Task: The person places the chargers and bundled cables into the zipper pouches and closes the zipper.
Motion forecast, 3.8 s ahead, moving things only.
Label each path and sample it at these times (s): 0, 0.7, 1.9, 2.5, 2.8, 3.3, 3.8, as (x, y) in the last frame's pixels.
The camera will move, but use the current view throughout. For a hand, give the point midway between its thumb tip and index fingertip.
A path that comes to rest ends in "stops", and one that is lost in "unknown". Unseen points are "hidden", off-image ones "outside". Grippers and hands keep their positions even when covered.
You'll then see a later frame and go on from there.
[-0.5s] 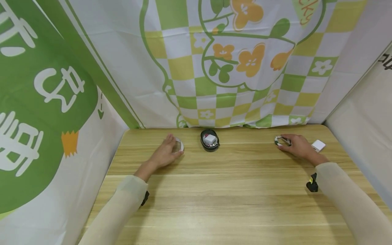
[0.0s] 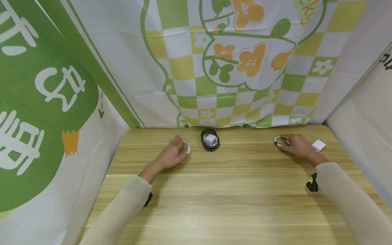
coiled white cable with dark ties: (282, 142) (277, 141) (266, 139) (262, 139) (261, 139) (258, 139) (250, 139)
right hand: (272, 141) (267, 140) (256, 138) (252, 138) (250, 138) (248, 138) (240, 138)

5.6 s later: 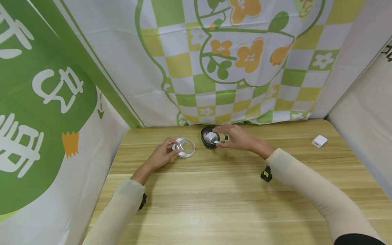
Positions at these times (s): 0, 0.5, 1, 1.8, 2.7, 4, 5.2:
coiled white cable with dark ties: (219, 137) (211, 138) (204, 140) (195, 142) (188, 144) (186, 146) (186, 147)
right hand: (209, 138) (202, 138) (196, 140) (187, 143) (181, 142) (178, 146) (179, 147)

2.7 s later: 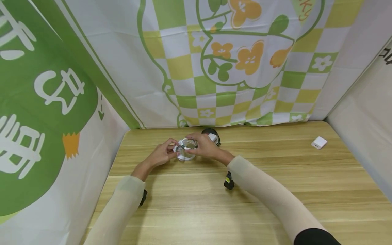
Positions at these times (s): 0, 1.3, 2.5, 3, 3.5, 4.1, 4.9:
left hand: (175, 149) (175, 149) (172, 149) (168, 149) stops

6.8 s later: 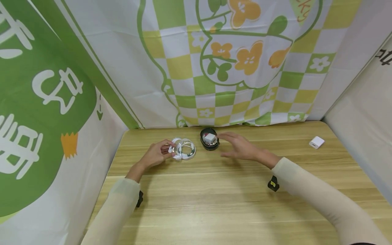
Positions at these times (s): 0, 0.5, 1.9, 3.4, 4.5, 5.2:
right hand: (213, 145) (224, 144) (255, 139) (291, 138) (301, 141) (301, 143)

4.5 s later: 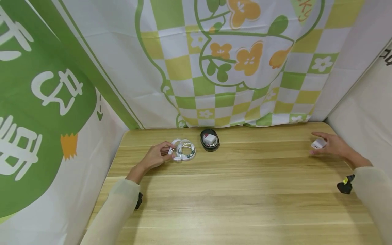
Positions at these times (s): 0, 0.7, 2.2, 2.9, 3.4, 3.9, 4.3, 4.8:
white square charger: (318, 144) (317, 145) (315, 148) (312, 148) (310, 146) (308, 144) (304, 142) (298, 141)
right hand: (303, 143) (302, 144) (300, 148) (299, 148) (297, 147) (295, 145) (291, 143) (285, 142)

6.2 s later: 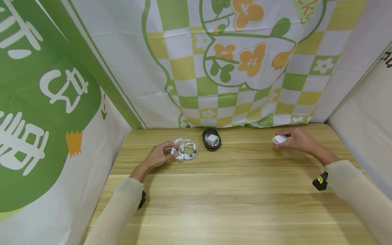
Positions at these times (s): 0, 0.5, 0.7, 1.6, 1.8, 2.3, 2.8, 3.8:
white square charger: (280, 140) (272, 138) (268, 138) (255, 139) (252, 139) (245, 140) (236, 140) (222, 142)
right hand: (268, 140) (260, 140) (257, 140) (244, 141) (241, 141) (235, 142) (227, 142) (214, 144)

